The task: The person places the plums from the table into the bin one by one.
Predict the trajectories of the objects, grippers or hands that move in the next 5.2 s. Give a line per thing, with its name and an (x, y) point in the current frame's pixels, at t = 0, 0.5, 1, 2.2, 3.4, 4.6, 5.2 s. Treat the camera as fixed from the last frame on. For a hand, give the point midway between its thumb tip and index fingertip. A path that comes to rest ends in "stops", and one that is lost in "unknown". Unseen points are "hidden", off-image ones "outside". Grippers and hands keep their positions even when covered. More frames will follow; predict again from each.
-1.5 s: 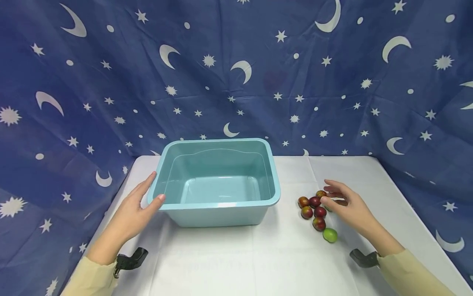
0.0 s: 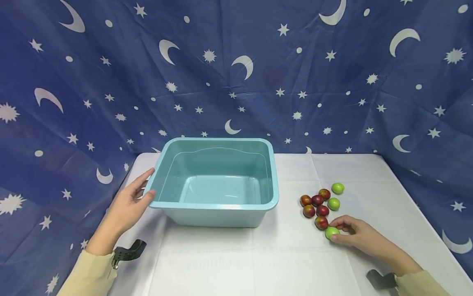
green plum: (332, 234) (334, 233) (333, 209) (275, 136) (224, 172) hidden (185, 197)
right hand: (327, 230) (330, 229) (331, 206) (271, 134) (225, 172) (271, 144) (323, 167)

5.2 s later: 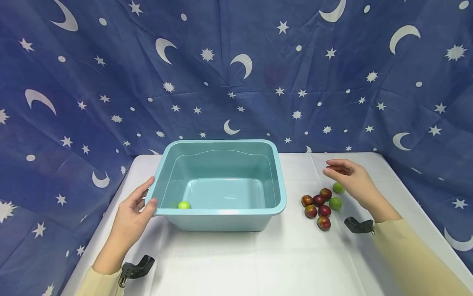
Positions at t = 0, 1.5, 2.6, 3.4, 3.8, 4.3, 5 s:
green plum: (338, 187) (339, 188) (340, 187) (326, 157) (311, 147) (287, 136) (245, 132)
right hand: (325, 166) (340, 186) (340, 184) (324, 156) (308, 145) (286, 133) (246, 127)

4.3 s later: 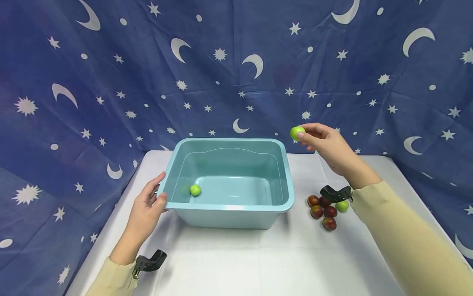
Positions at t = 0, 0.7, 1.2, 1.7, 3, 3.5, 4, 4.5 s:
green plum: (297, 133) (258, 126) (233, 141) (229, 161) (196, 194) stops
right hand: (295, 133) (256, 125) (231, 143) (228, 162) (259, 145) (306, 157) (332, 178) (344, 193)

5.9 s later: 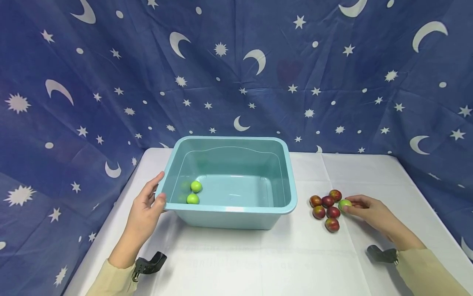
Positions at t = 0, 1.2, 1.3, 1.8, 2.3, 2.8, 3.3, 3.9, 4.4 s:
green plum: (344, 206) (349, 173) (346, 168) (332, 147) (316, 137) (298, 132) (270, 129) (234, 140) (224, 158)
right hand: (343, 204) (346, 172) (345, 167) (330, 146) (312, 137) (292, 132) (266, 129) (232, 140) (224, 158)

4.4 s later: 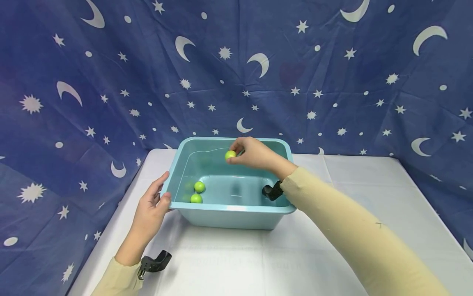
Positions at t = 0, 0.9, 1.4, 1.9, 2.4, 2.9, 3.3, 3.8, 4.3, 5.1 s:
green plum: (231, 156) (226, 202) stops
right hand: (228, 158) (225, 164) (249, 146) (301, 148) (340, 174) (341, 189) (338, 192) stops

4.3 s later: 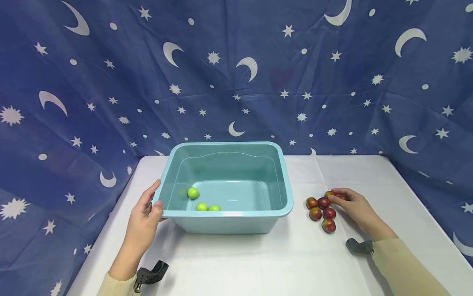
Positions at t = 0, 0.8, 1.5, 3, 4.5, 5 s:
red plum: (330, 196) (330, 195) (335, 189) (299, 140) (234, 148) (229, 157)
right hand: (329, 193) (329, 193) (334, 186) (298, 137) (233, 147) (227, 157)

